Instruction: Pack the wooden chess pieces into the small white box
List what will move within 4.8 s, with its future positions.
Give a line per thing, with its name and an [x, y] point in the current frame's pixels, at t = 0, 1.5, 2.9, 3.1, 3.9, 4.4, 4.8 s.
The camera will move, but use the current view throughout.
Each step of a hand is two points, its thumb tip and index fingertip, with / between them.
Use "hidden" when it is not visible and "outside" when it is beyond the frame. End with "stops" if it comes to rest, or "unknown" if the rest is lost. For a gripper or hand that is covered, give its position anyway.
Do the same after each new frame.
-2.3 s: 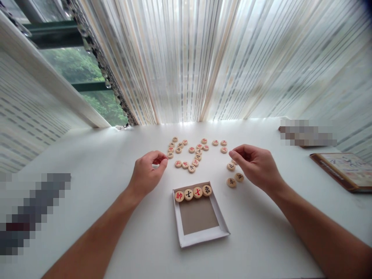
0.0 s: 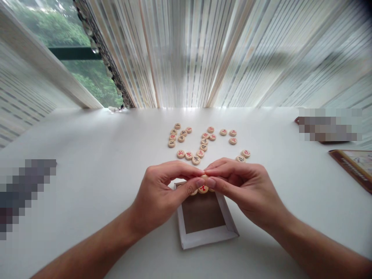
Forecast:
left hand: [205, 181]/[206, 176] [208, 185]/[210, 169] [202, 184]/[209, 170] [204, 184]/[206, 172] [207, 186]/[205, 171] [208, 185]/[211, 170] [210, 194]/[215, 179]
right hand: [203, 188]/[206, 177] [206, 180]/[201, 172] [206, 184]/[206, 170] [204, 190]/[203, 169] [202, 189]/[197, 166] [203, 186]/[195, 169] [201, 190]/[197, 182]

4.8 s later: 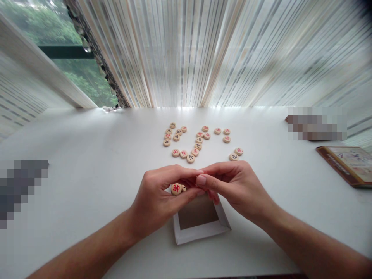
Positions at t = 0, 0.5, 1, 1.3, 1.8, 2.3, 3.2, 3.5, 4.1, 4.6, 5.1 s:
round wooden chess piece with red 相 character: [199, 174] [199, 175] [203, 176] [202, 176] [200, 175] [199, 176] [199, 179] [199, 179] [182, 212] [180, 210] [178, 205]
left hand: [203, 190]/[208, 176] [201, 185]/[204, 167] [200, 184]/[208, 171] [200, 186]/[207, 172] [198, 180]/[202, 166] [202, 189]/[210, 173] [194, 181]/[199, 185] [182, 168]/[188, 165] [181, 163]/[184, 156] stops
right hand: [193, 187]/[190, 180] [195, 189]/[188, 170] [192, 190]/[190, 172] [193, 187]/[191, 175] [193, 192]/[189, 168] [193, 186]/[190, 174] [194, 190]/[189, 173] [197, 186]/[192, 177] [182, 213]/[180, 214] [183, 211]/[182, 216] [181, 207]/[178, 209]

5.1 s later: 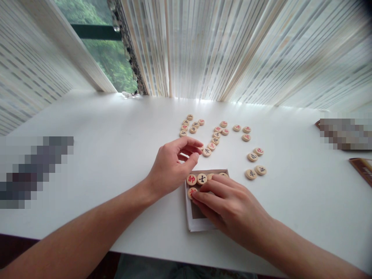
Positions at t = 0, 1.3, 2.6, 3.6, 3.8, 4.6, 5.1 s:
round wooden chess piece with red 相 character: [217, 130] [217, 130] [217, 130] [218, 130] [225, 124] [217, 167] [221, 173]
left hand: [199, 155]/[204, 148] [198, 151]/[199, 145] [190, 141]/[190, 138] [190, 143]/[192, 139] [192, 144]/[193, 139] [219, 171]/[223, 166] [224, 176]/[225, 168]
right hand: [196, 196]/[191, 198] [217, 175]/[215, 181] [231, 139]/[227, 141] [217, 128]/[218, 129] [224, 126]/[226, 127] [217, 177]/[216, 160] [220, 179]/[223, 176]

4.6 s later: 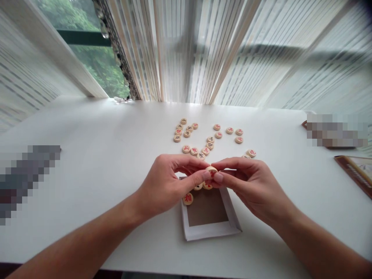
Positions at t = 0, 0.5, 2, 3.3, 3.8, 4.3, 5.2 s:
round wooden chess piece with red 相 character: [211, 173] [212, 179] [218, 170] hidden [224, 176] [230, 182] [223, 175]
left hand: [213, 176]/[217, 171] [218, 181]/[219, 173] [219, 179]/[220, 167] [218, 190]/[226, 180] [217, 189]/[222, 170] [216, 195]/[234, 181] [213, 180]/[216, 174]
right hand: [211, 182]/[209, 165] [214, 184]/[218, 181] [219, 176]/[216, 164] [213, 190]/[218, 183] [217, 195]/[211, 167] [217, 205]/[222, 182] [217, 183]/[216, 172]

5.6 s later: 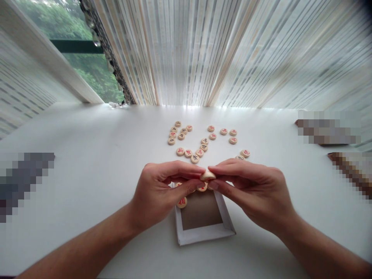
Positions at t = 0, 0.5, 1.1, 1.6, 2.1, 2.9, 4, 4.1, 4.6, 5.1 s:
round wooden chess piece with red 相 character: [208, 175] [207, 174] [208, 179] [209, 185] [209, 189] [212, 190] [208, 178] [208, 177] [205, 181] [204, 180]
left hand: [205, 184]/[207, 173] [211, 187]/[207, 168] [209, 189]/[210, 171] [209, 194]/[216, 179] [213, 197]/[218, 184] [208, 197]/[217, 184] [210, 187]/[206, 176] [209, 185]/[206, 174] [216, 193]/[216, 177] [213, 188]/[202, 177]
right hand: [209, 184]/[206, 172] [206, 191]/[204, 167] [207, 181]/[213, 198] [202, 211]/[203, 191] [203, 192]/[204, 196] [203, 206]/[207, 196] [208, 188]/[205, 181] [207, 187]/[206, 182] [207, 189]/[207, 183] [212, 186]/[202, 180]

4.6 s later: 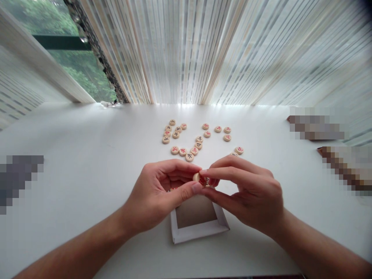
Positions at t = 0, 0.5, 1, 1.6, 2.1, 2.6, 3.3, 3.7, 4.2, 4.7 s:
round wooden chess piece with red 相 character: [198, 179] [197, 178] [199, 177] [198, 187] [181, 205] [178, 201] stops
left hand: [208, 191]/[208, 175] [205, 186]/[194, 175] [206, 191]/[198, 171] [184, 158]/[185, 158] [183, 157]/[186, 159] [183, 159]/[187, 160] [183, 158]/[186, 158] [179, 153]/[182, 156] [174, 149]/[176, 151] [175, 151]/[177, 154]
right hand: [200, 187]/[199, 181] [205, 184]/[194, 178] [200, 188]/[193, 178] [200, 191]/[195, 185] [183, 207]/[177, 207] [181, 206]/[175, 206] [181, 208]/[173, 207] [203, 176]/[198, 179] [218, 147]/[214, 147] [203, 139]/[204, 143]

